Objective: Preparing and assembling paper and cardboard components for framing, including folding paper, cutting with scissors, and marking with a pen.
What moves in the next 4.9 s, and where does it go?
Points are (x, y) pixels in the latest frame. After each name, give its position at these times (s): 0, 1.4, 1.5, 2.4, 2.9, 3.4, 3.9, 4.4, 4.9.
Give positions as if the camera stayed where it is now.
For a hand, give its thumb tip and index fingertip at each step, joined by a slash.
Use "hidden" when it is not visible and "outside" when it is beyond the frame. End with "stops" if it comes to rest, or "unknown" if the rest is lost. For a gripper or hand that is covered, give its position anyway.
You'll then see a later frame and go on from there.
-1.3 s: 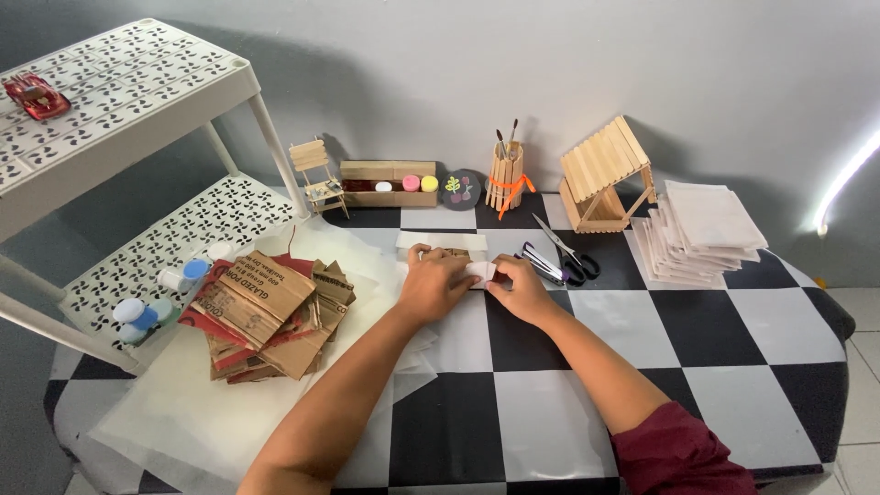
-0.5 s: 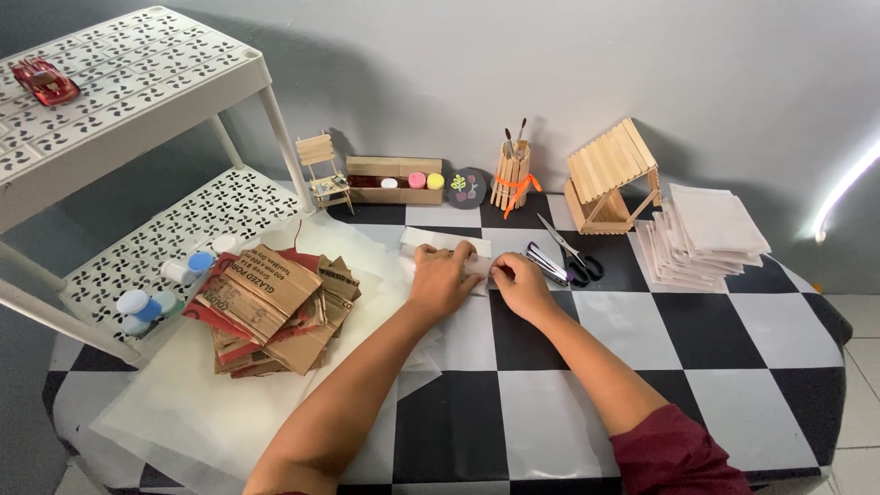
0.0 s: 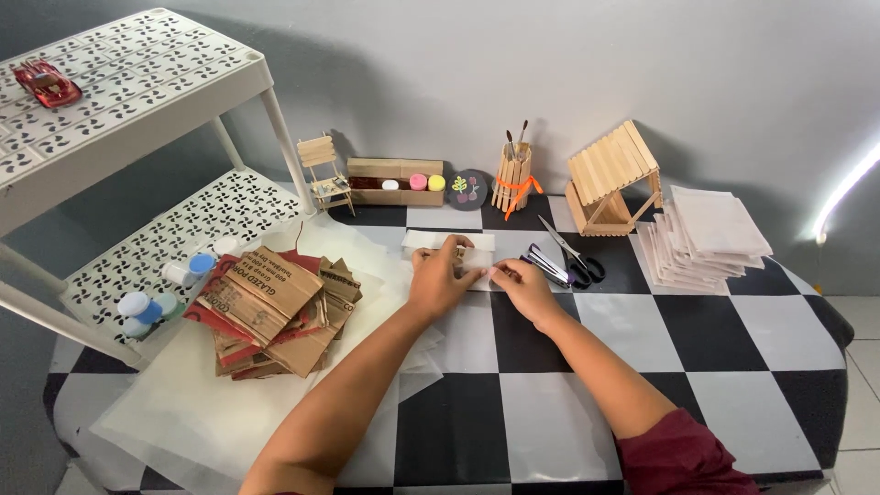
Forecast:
white paper-wrapped cardboard panel: (450, 257) (467, 230) (468, 230) (439, 222) (455, 230) (460, 235) (469, 241) (496, 257) (483, 251)
bunch of purple and black pens: (549, 265) (549, 265) (549, 265) (509, 257) (499, 285) (502, 288) (508, 268) (536, 243) (548, 226)
left hand: (481, 275)/(469, 251) (494, 262)/(469, 243) (495, 261)/(471, 245) (477, 241)/(463, 239) (490, 253)/(474, 249) (500, 253)/(484, 256) (455, 240)/(453, 228) (457, 264)/(478, 230) (455, 253)/(467, 226)
right hand: (492, 269)/(491, 273) (495, 268)/(496, 265) (497, 264)/(496, 266) (498, 259)/(505, 255) (496, 261)/(489, 252) (499, 263)/(493, 260) (501, 276)/(511, 248) (540, 262)/(551, 259) (556, 246)/(566, 246)

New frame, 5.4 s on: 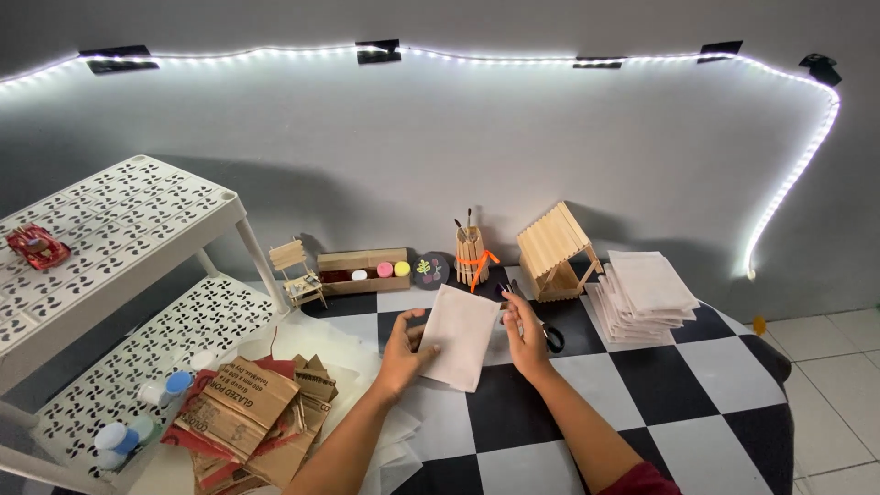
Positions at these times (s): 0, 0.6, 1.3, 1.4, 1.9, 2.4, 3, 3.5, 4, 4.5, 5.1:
white paper-wrapped cardboard panel: (458, 337) (451, 314) (459, 323) (471, 316) (663, 256) (647, 274) (649, 271) (652, 281) stops
left hand: (438, 353)/(425, 314) (419, 317)/(411, 301) (422, 317)/(420, 309) (443, 325)/(430, 304) (625, 299)/(630, 278) (658, 305)/(646, 286) (659, 310)/(655, 286) (546, 385)/(566, 355) (516, 486)/(548, 449) (415, 408)/(420, 373) (351, 406)/(345, 372)
right hand: (507, 312)/(502, 296) (491, 337)/(490, 328) (496, 325)/(496, 317) (509, 320)/(506, 299) (698, 289)/(706, 276) (664, 297)/(659, 277) (665, 293)/(667, 276) (498, 313)/(492, 310) (364, 320)/(359, 323) (350, 339)/(354, 345) (360, 360)/(360, 370)

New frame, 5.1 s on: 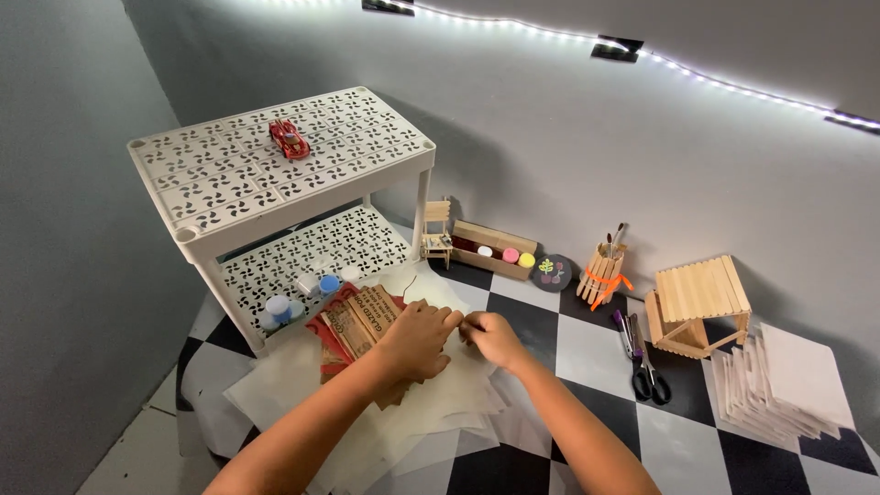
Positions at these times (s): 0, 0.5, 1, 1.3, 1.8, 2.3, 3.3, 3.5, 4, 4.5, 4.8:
black-handled scissors: (646, 368) (646, 368) (646, 368) (646, 368) (646, 368) (646, 368) (674, 399) (684, 410) (647, 444) (625, 443) (619, 434)
translucent white paper sheet: (433, 355) (445, 362) (513, 387) (538, 398) (536, 400) (530, 399) (543, 366) (543, 362) stops
small brown cardboard scrap: hidden (491, 296) (581, 346) (440, 320) stops
left hand: (447, 361)/(450, 329) (450, 366)/(441, 347) (440, 362)/(443, 346) (462, 366)/(460, 347) (482, 402)/(492, 382) (464, 395)/(486, 382) (518, 325)/(534, 309) (519, 321)/(540, 300) (530, 324)/(535, 319) stops
right hand: (460, 325)/(456, 334) (544, 328)/(542, 342) (631, 388)/(631, 405) (646, 404)/(652, 400) (589, 354)/(586, 343) (565, 319)/(563, 315) (678, 430)/(687, 413) (699, 444)/(693, 417) (659, 460)/(641, 472) (633, 458)/(617, 470) (611, 448)/(610, 457)

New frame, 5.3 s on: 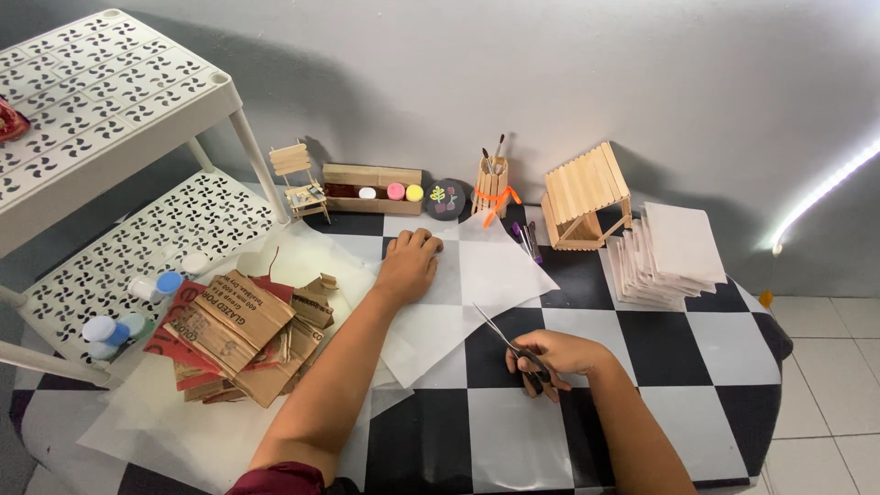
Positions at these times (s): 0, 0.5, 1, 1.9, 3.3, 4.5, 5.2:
black-handled scissors: (518, 349) (518, 352) (516, 351) (500, 333) (484, 324) (472, 311) (467, 306)
left hand: (433, 261)/(438, 252) (433, 261)/(437, 252) (431, 260)/(439, 250) (471, 375)/(466, 325) (466, 385)/(472, 329) stops
right hand: (510, 362)/(514, 372) (510, 370)/(518, 372) (509, 368)/(517, 369) (493, 343)/(502, 357) (476, 341)/(490, 350) (464, 323)/(478, 336) (459, 316)/(479, 328)

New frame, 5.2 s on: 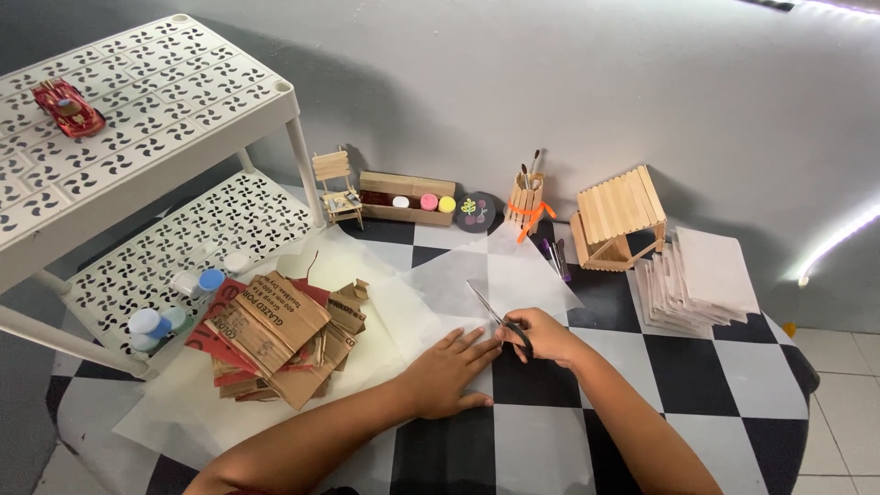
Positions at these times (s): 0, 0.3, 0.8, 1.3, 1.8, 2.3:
black-handled scissors: (500, 320) (498, 316) (495, 313) (490, 308) (488, 305) (484, 300)
right hand: (490, 330)/(509, 343) (487, 325)/(503, 341) (483, 322)/(500, 336) (480, 316)/(496, 331) (476, 312)/(493, 325) (472, 308)/(494, 319)

